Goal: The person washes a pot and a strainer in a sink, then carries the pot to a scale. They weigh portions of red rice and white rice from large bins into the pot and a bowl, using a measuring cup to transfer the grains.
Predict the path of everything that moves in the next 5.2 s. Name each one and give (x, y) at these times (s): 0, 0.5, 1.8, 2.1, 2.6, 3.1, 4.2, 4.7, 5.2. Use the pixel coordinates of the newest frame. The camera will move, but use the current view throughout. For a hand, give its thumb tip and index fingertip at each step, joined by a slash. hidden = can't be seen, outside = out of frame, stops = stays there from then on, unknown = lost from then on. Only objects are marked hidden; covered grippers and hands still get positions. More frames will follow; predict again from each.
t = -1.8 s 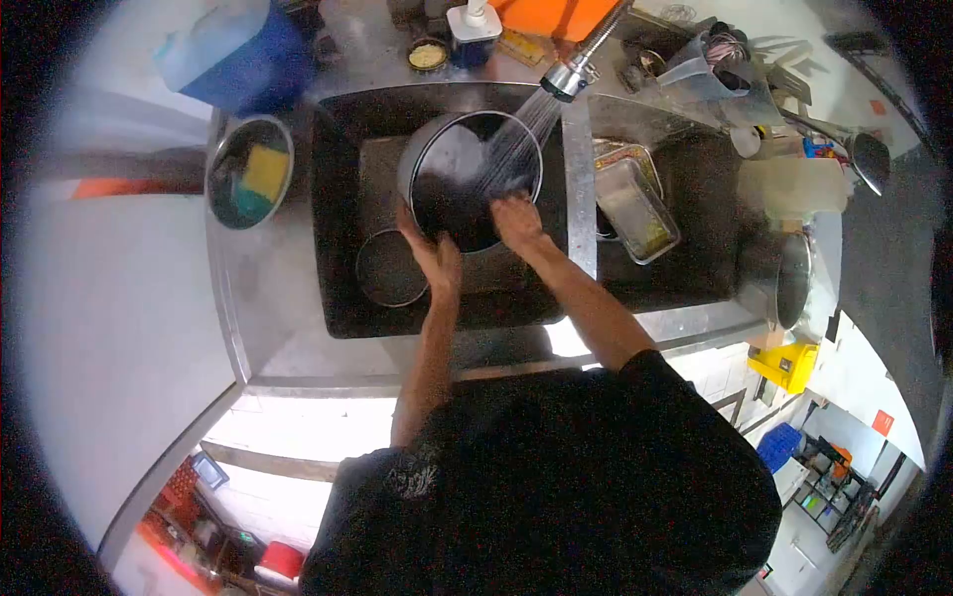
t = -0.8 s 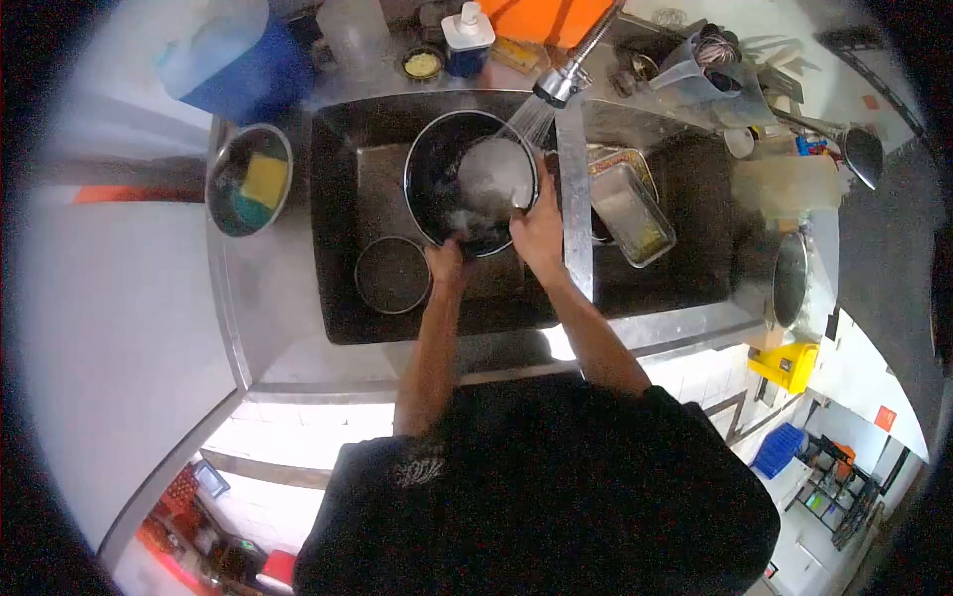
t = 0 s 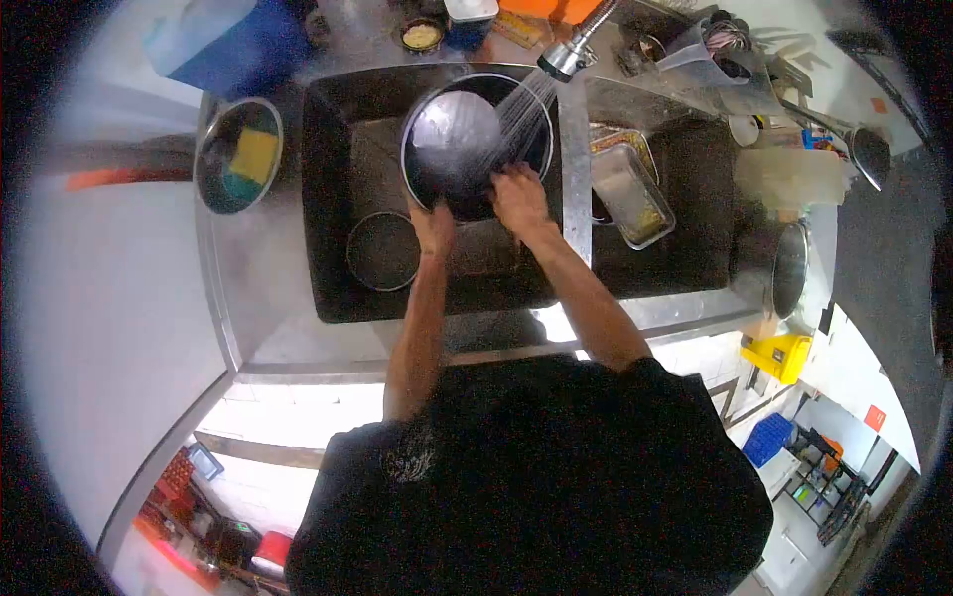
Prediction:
metal pot with black interior: (476, 146) (473, 159) (478, 200) (469, 183) (449, 190) (439, 208) (416, 250) (339, 427) (322, 467)
left hand: (437, 198)/(414, 168) (429, 208)/(398, 168) (433, 215)/(431, 207) (429, 221)/(425, 206) (397, 214)/(383, 188) (384, 200)/(377, 194) (335, 316)/(350, 278) (324, 502)/(318, 469) (331, 513)/(319, 485)
right hand: (495, 189)/(493, 171) (482, 195)/(479, 190) (536, 192)/(532, 148) (516, 178)/(515, 155) (464, 208)/(471, 190) (449, 260)/(455, 244) (580, 74)/(582, 56) (586, 59)/(590, 40) (416, 335)/(397, 320)

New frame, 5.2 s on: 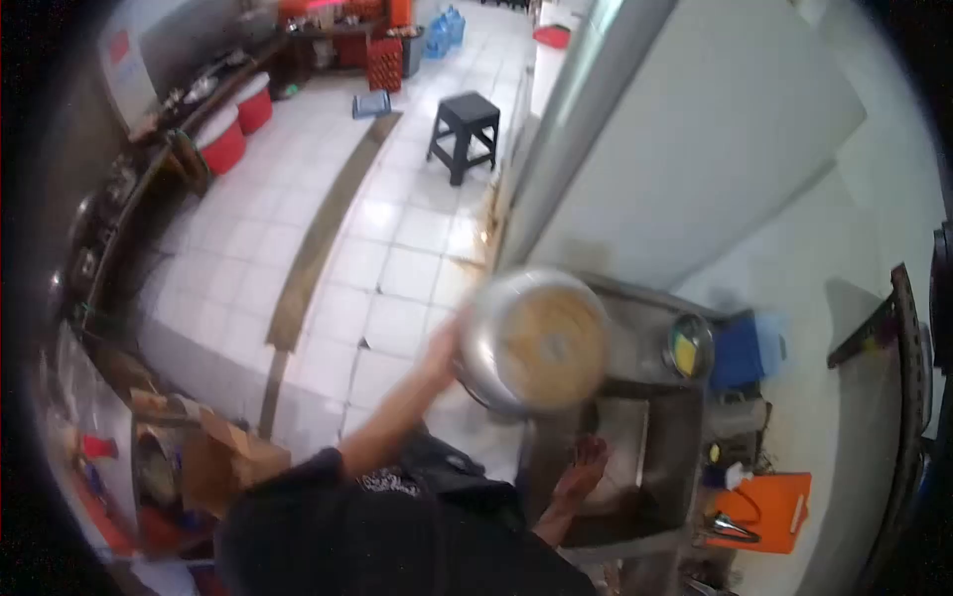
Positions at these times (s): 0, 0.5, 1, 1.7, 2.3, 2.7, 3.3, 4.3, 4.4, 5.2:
metal pot with black interior: (533, 343) (454, 287) (237, 296) (246, 184) (243, 147) (245, 118) (279, 68) (284, 89) (284, 90) (284, 82)
left hand: (465, 310)/(484, 310) (443, 294)/(448, 285) (262, 278)/(256, 284) (255, 164)/(251, 172) (252, 131)/(248, 139) (252, 105)/(248, 113) (285, 58)/(284, 61) (285, 86)/(287, 86) stops
right hand: (613, 456)/(609, 441) (468, 371)/(465, 374) (445, 247)/(446, 252) (350, 106)/(351, 108) outside outside (300, 16)/(300, 19) (303, 96)/(306, 97) (300, 93)/(302, 97) (306, 89)/(308, 91)

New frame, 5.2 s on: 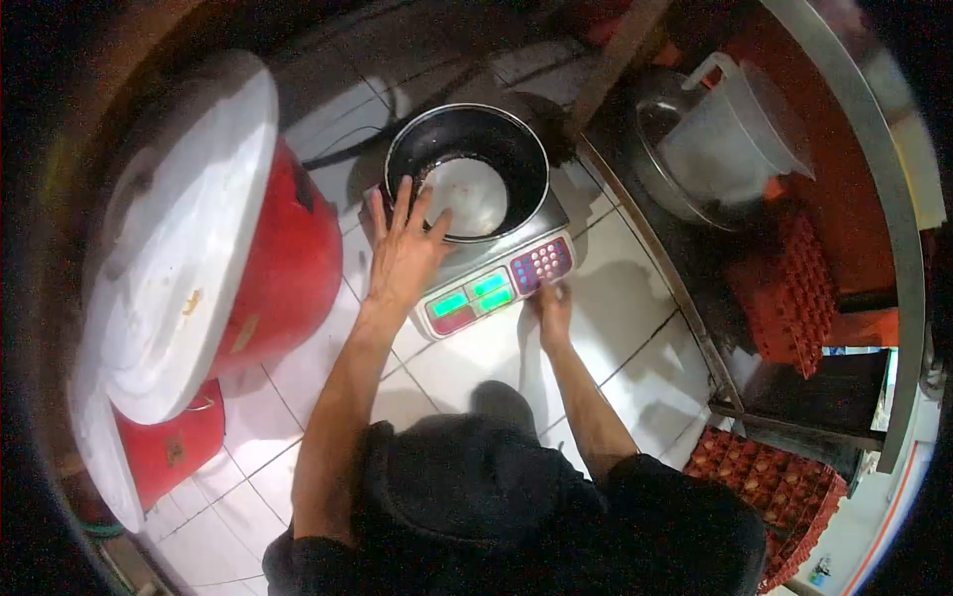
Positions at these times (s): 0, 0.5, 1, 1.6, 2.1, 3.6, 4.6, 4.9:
metal pot with black interior: (466, 174) (467, 198) stops
digital scale: (479, 256) (469, 273) stops
white bin lid with yellow stains: (186, 231) (186, 231) (186, 231) (186, 231) (172, 218) (166, 171) (70, 374) (72, 374)
translucent measuring cup with handle: hidden hidden hidden hidden hidden (216, 220) (241, 200) (247, 199)
left hand: (447, 248)/(445, 217) (281, 354)/(299, 331) (98, 368)/(76, 342) (97, 332)/(83, 323) (107, 324)/(100, 336) unknown
right hand: (542, 281)/(547, 278) (566, 284)/(572, 274) (574, 298)/(571, 291) (572, 295)/(573, 292) (631, 257)/(641, 244) (251, 101)/(263, 97) (243, 168)/(254, 145) (255, 164)/(258, 147)

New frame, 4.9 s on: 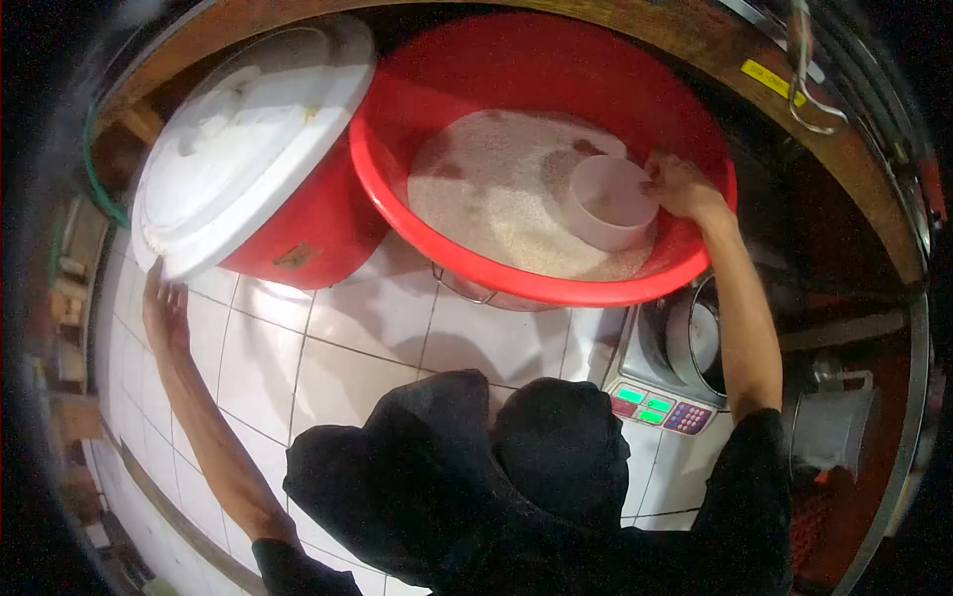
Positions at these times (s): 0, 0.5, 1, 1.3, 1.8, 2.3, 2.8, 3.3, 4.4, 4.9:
white bin lid with yellow stains: (253, 146) (253, 150) (393, 187) (514, 193) (539, 154) stops
translucent measuring cup with handle: (612, 201) (637, 130) (726, 147) (736, 152) (669, 146) stops
large clear plastic pitcher: (831, 425) (831, 425) (831, 425) (831, 425) (831, 425) (834, 425) (821, 456) (847, 468) (830, 428) (826, 435)
stainless steel bowl: (807, 434) (807, 434) (807, 434) (807, 434) (807, 434) (807, 434) (807, 434) (771, 456) (677, 492) (662, 490)
left hand: (155, 268)/(162, 259) (144, 274)/(152, 253) (187, 282)/(203, 251) (342, 209)/(360, 192) (290, 182)/(295, 156) (295, 154)/(269, 134) (771, 448)/(764, 423) (726, 452)/(724, 440) (649, 468)/(644, 461) (583, 398)/(573, 394)
right hand: (645, 186)/(650, 168) (670, 149)/(688, 139) (770, 178)/(755, 169) (780, 185)/(766, 187) (825, 278)/(820, 269) (825, 438)/(820, 447) (811, 490)/(799, 490) (840, 511)/(830, 505) (829, 448)/(828, 445) (779, 323)/(806, 291)

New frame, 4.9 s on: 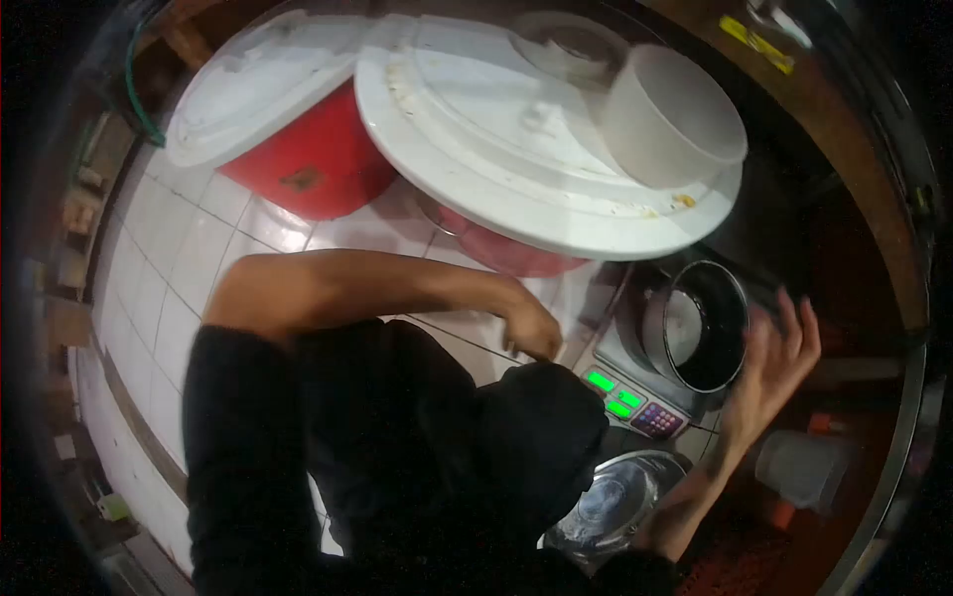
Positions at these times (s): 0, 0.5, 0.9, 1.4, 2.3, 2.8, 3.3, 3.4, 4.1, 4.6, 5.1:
white bin lid: (268, 86) (268, 86) (248, 90) (260, 77) (434, 49) (512, 79) (513, 59) stops
translucent measuring cup with handle: (670, 116) (669, 113) (658, 92) (663, 91) (708, 207) (601, 81) (229, 59) (250, 66) (252, 118) (239, 219) (226, 220)
red bin of red rice: (313, 164) (313, 164) (313, 164) (313, 164) (313, 164) (313, 164) (278, 116) (276, 120) (247, 198) (241, 204) (227, 180)
left hand: (547, 371)/(540, 367) (169, 164)/(193, 152) (147, 165)/(166, 150) (149, 148)/(160, 145) (275, 43)/(305, 51) (359, 80)/(352, 137) (208, 141)/(208, 158) (208, 156)/(210, 168) (176, 266)/(167, 284) (174, 262)/(166, 282) (166, 257)/(163, 279)
right hand: (766, 327)/(802, 304) (738, 138)/(717, 140) (711, 130)/(698, 121) (706, 145)/(693, 127) (721, 264)/(699, 229) (679, 163)/(647, 125) (183, 81)/(249, 28) (222, 93)/(267, 30) (254, 136)/(248, 98) (235, 233)/(250, 215) (218, 185)/(239, 208)

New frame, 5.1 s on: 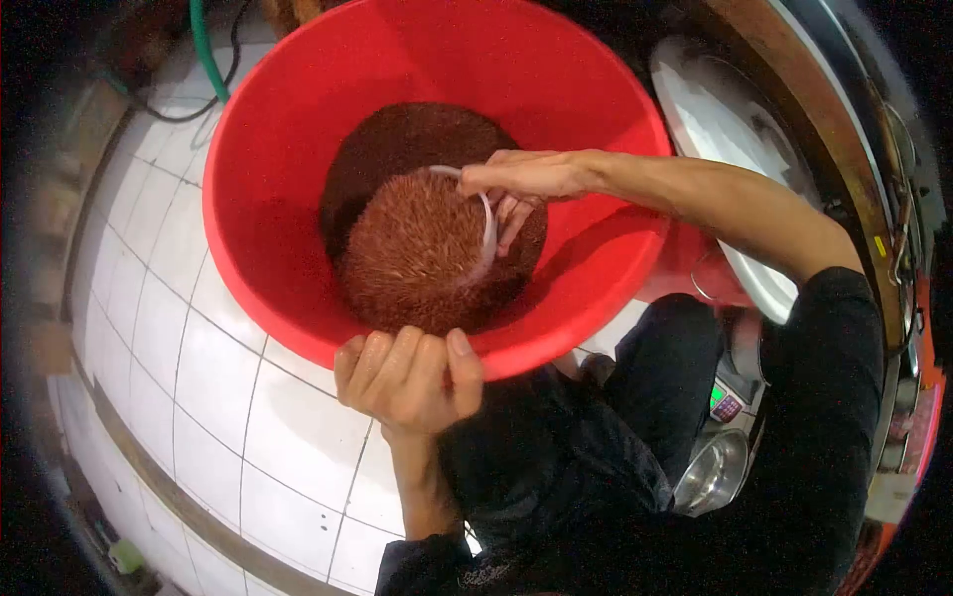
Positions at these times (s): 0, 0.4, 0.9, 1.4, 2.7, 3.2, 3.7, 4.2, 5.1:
translucent measuring cup with handle: (424, 246) (533, 147) (773, 173) (815, 274) (784, 350) (836, 326) (374, 135) (446, 277) (721, 209)
red bin of red rice: (432, 186) (482, 185) (530, 198) (533, 202) (547, 187) (501, 199) (438, 220) stops
left hand: (449, 331)/(433, 369) (456, 311)/(443, 351) (466, 303)/(436, 342) (418, 299)/(385, 270) (423, 282)/(376, 268) (310, 190)/(293, 165) (298, 214)/(288, 171) (319, 206)/(303, 171) (329, 241)/(317, 204)
right hand: (461, 198)/(471, 235) (615, 114)/(558, 146) (846, 185)/(797, 167) (864, 299)/(841, 279) (780, 370)/(803, 354) (835, 330)/(867, 318) (396, 143)/(378, 98) (461, 254)/(464, 233) (812, 222)/(724, 219)

